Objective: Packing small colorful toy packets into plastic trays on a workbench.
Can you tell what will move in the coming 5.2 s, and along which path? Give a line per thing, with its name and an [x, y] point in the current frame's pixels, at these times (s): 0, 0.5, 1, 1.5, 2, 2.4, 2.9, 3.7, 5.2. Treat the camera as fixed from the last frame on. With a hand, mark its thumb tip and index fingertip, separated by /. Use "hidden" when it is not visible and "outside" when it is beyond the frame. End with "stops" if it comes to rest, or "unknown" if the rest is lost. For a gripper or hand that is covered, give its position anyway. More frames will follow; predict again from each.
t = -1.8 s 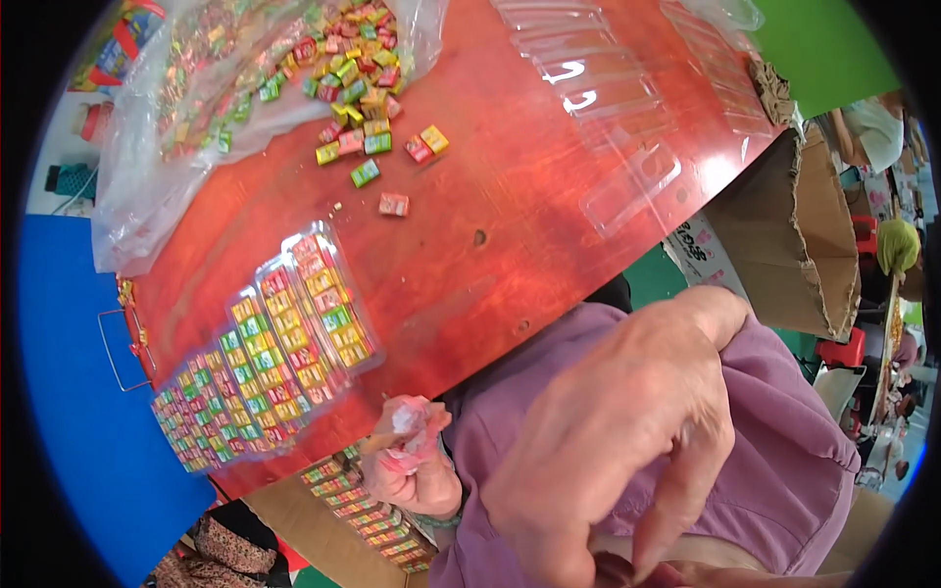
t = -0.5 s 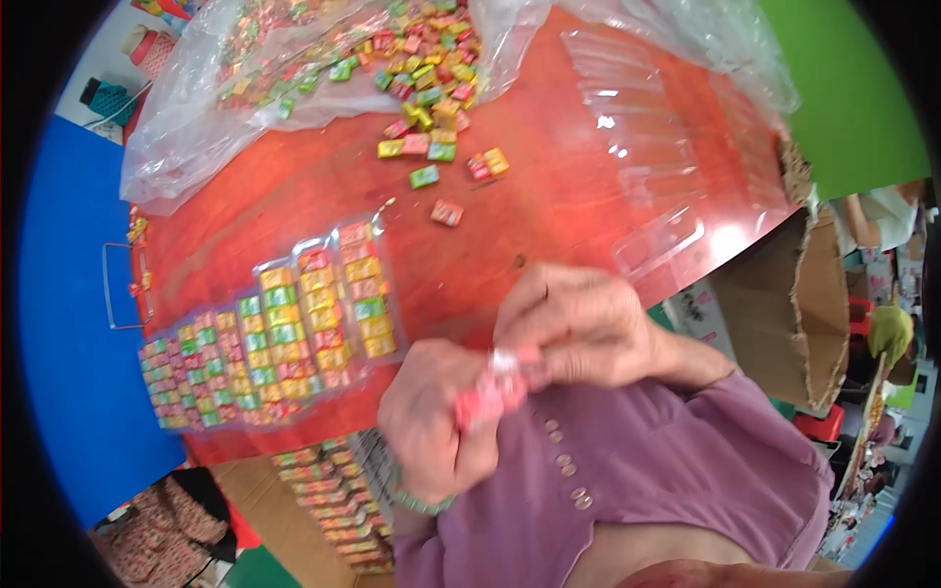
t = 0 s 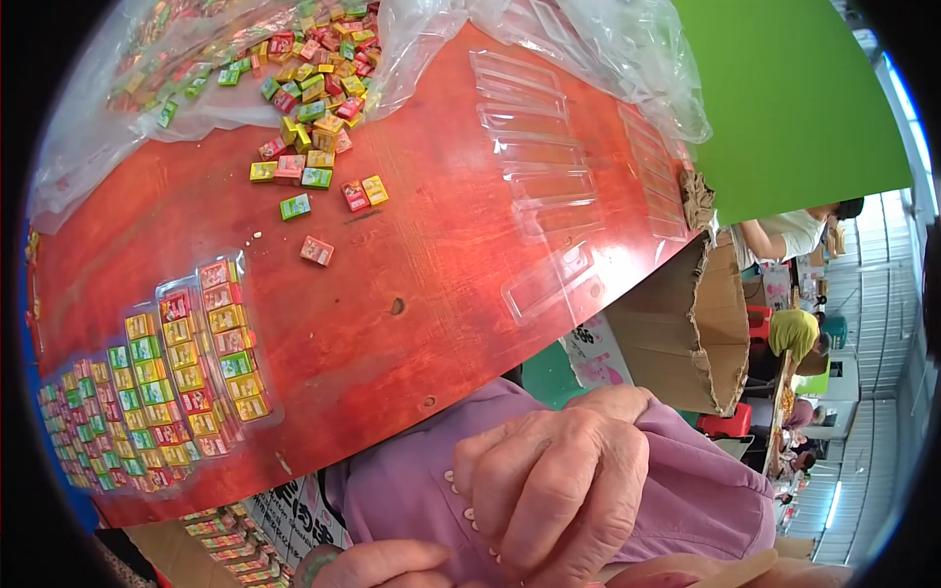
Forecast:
wooden popsicle stick with pink wrapper: [735, 570] [719, 556] [503, 433] [499, 552] outside [444, 506] [412, 390] [392, 314] [318, 354]
left hand: outside outside/[467, 571] [417, 444]/[386, 428] [407, 507]/[352, 492] [458, 560]/[445, 549] [420, 463]/[404, 445] [393, 412]/[389, 392] [391, 368]/[401, 359] [353, 360]/[358, 329]
right hand: outside outside [445, 435]/[404, 422] [441, 508]/[406, 513] [493, 572]/outside [441, 469]/[431, 449] [378, 212]/[361, 178] [387, 368]/[372, 358] [377, 371]/[355, 342]

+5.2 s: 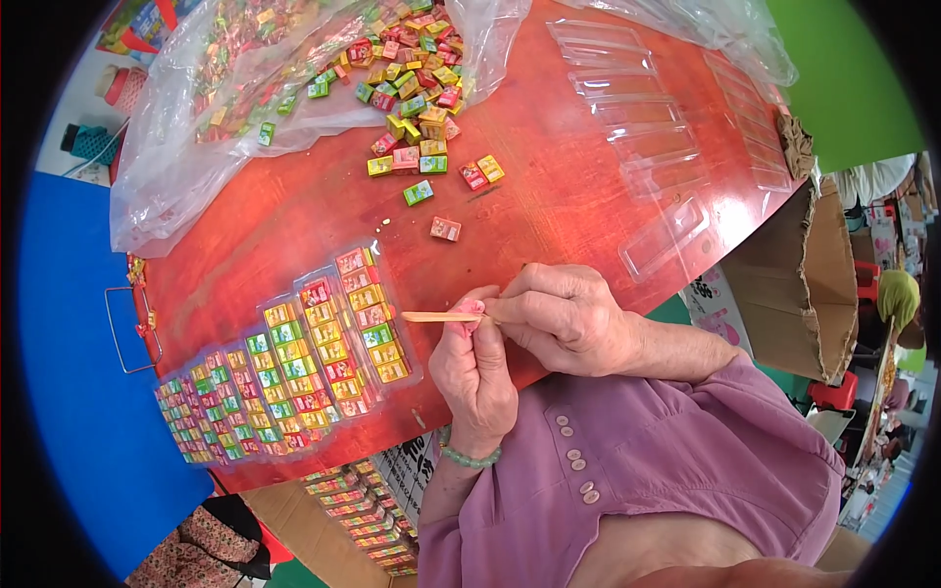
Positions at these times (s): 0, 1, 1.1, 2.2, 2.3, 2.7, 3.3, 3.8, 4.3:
wooden popsicle stick with pink wrapper: [451, 316] [692, 171] [713, 160] [738, 228] [739, 223] [742, 219] [753, 223] [580, 125] [402, 259]
red toy packet: [473, 176] [478, 197] [476, 200] [443, 197] [443, 199] [501, 176] hidden hidden hidden
yellow toy packet: [491, 169] [494, 189] [492, 192] hidden hidden hidden hidden hidden hidden
green toy packet: [418, 193] [418, 193] [418, 193] [413, 195] [412, 198] [466, 180] [476, 180] hidden hidden
left hand: [484, 319]/[487, 292] [660, 241]/[663, 232] [672, 227]/[671, 218] [694, 235]/[686, 218] [693, 231]/[684, 213] [696, 233]/[684, 216] [688, 238]/[694, 214] [614, 174]/[613, 167] [462, 277]/[468, 249]
right hand: [505, 328]/[485, 303] [489, 213]/[477, 185] [486, 215]/[474, 188] [453, 205]/[419, 186] [454, 207]/[419, 191] [516, 192]/[474, 173] [472, 199]/[470, 163] [468, 208]/[480, 156] [494, 242]/[496, 222]

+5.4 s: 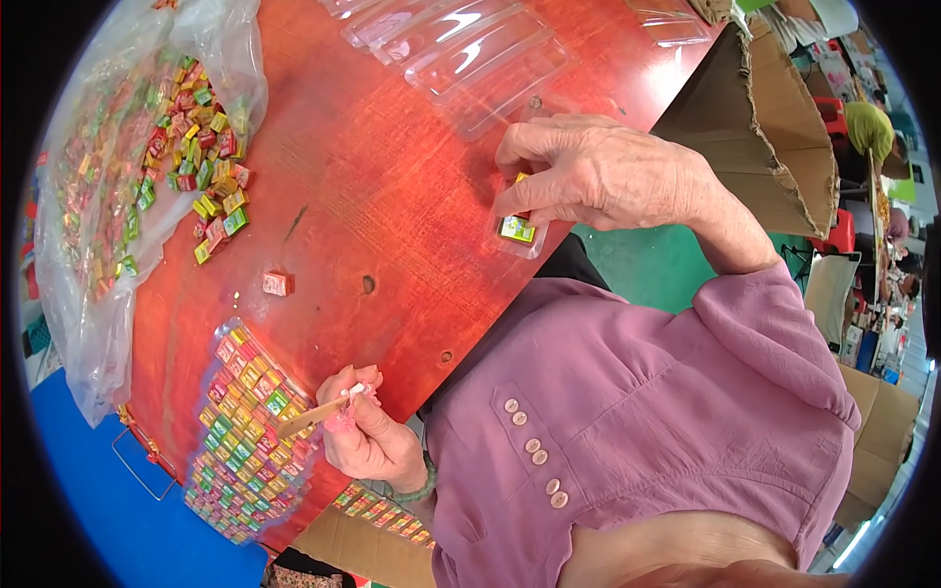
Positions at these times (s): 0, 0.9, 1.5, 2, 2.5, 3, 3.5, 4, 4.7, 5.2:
wooden popsicle stick with pink wrapper: [321, 413] [341, 414] [379, 413] [378, 413] [380, 410] [385, 408] [386, 409] [381, 408] [381, 408] [368, 419]
clear plastic tray: [523, 220] [497, 214] stops
red toy packet: [522, 215] [476, 233] stops
yellow toy packet: [523, 181] [493, 218] stops
green toy packet: [518, 229] [460, 247] stops
yellow toy packet: hidden hidden hidden [294, 209] [301, 213] [301, 213] [301, 213] [299, 230] [287, 253] [372, 217]
pink toy packet: hidden hidden hidden hidden [296, 193] [294, 197] [292, 201] [301, 212] hidden hidden
left hand: [350, 391]/[349, 374] [364, 400]/[366, 387] [387, 396]/[381, 395] [382, 402]/[373, 387] [391, 396]/[381, 395] [399, 393]/[379, 387] [399, 395]/[377, 386] [385, 396]/[377, 386] [393, 395]/[377, 386] [378, 409]/[372, 387]
right hand: [541, 225]/[507, 206] [500, 156]/[497, 144] [269, 197]/[242, 196] [320, 208]/[283, 204] [333, 195]/[292, 191] [313, 175]/[299, 167] [336, 196]/[284, 209] [327, 225]/[299, 213] [308, 269]/[282, 251] [293, 273]/[288, 243]

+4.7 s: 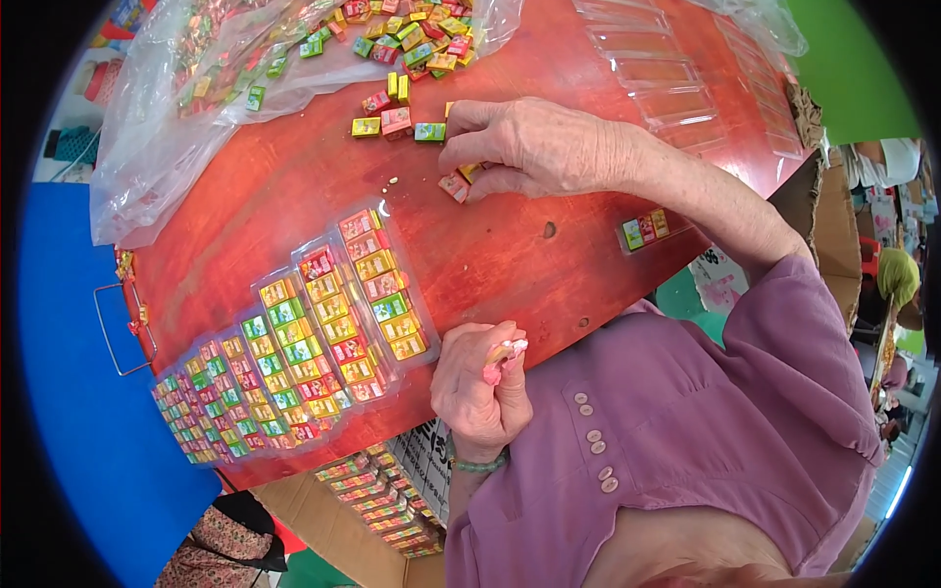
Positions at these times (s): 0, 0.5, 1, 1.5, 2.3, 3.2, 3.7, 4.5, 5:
wooden popsicle stick with pink wrapper: [501, 354] [487, 360] [447, 360] [437, 356] [445, 363] [457, 365] [489, 359] [454, 361] [449, 345]
clear plastic tray: [662, 223] [662, 223] [662, 223] [662, 223] [647, 208] [641, 216] [642, 224] stops
red toy packet: [647, 228] [647, 228] [647, 228] [647, 228] [632, 236] [626, 240] stops
yellow toy packet: [660, 223] [660, 223] [660, 223] [660, 223] [640, 220] [636, 225] stops
green toy packet: [632, 234] [632, 234] [632, 234] [632, 234] [622, 250] stops
pink toy packet: [454, 187] [455, 182] [671, 198] [672, 215] [648, 205] [644, 211] [648, 219] stops
yellow toy packet: [470, 171] [580, 178] [678, 195] [679, 215] [656, 193] [653, 197] [654, 201] [655, 209] [655, 209]
pink toy packet: hidden hidden hidden hidden [661, 178] [658, 182] [661, 188] [665, 198] [665, 198]
yellow toy packet: [450, 110] [450, 110] [450, 110] [450, 110] [450, 110] [450, 110] [450, 110] [640, 137] [672, 182]
left hand: [520, 344]/[509, 330] [507, 351]/[500, 330] [486, 348]/[483, 336] [478, 347]/[473, 336] [478, 349]/[476, 338] [490, 346]/[485, 333] [509, 347]/[502, 335] [487, 347]/[482, 331] [482, 335]/[481, 324]
right hand: [476, 197]/[455, 169] [461, 192]/[464, 165] [667, 219]/[662, 188] [676, 232]/[671, 199] [670, 221]/[676, 197] [657, 220]/[667, 186] [618, 188]/[632, 160] [654, 150]/[640, 137] [672, 187]/[670, 173]

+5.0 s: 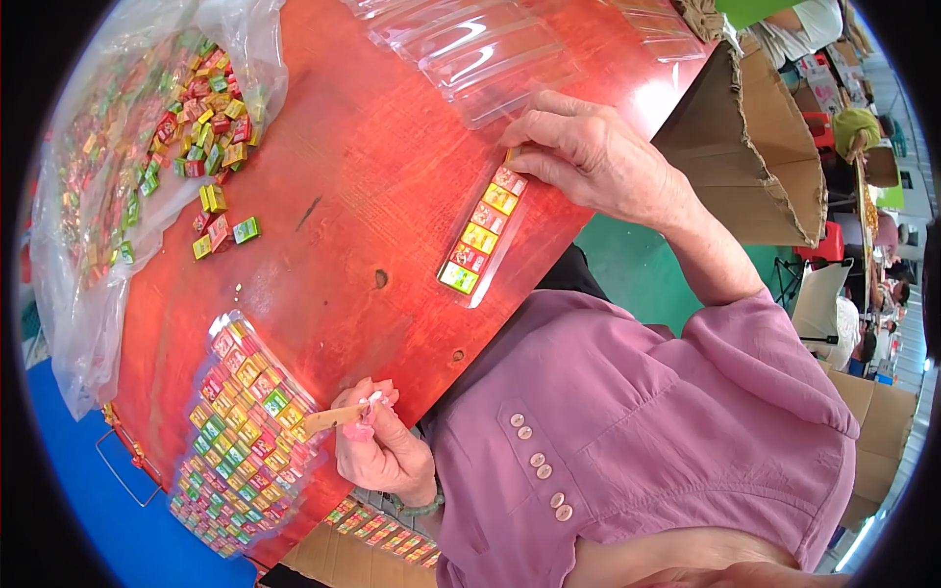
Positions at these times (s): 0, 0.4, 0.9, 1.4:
wooden popsicle stick with pink wrapper: [341, 416] [347, 418] [368, 393] [382, 392]
clear plastic tray: [490, 220] [488, 224] [440, 233] [403, 252]
red toy packet: [469, 259] [463, 261] [399, 256] [361, 273]
yellow toy packet: [479, 238] [475, 242] [420, 244] [380, 263]
green toy packet: [457, 278] [453, 280] [380, 267] [340, 283]
pink toy packet: [490, 219] [486, 222] [439, 232] [401, 254]
yellow toy packet: [500, 200] [498, 203] [459, 221] [421, 245]
pink toy packet: [510, 181] [508, 184] [478, 211] [440, 236]
yellow toy packet: [513, 156] [517, 168] [498, 200] [460, 227]
left hand: [368, 398]/[367, 384] [371, 400]/[367, 383] [386, 387]/[386, 385] [425, 382]/[426, 363]
right hand: [521, 159]/[514, 144] [532, 163]/[526, 153] [513, 195]/[512, 186] [468, 395]/[429, 357]

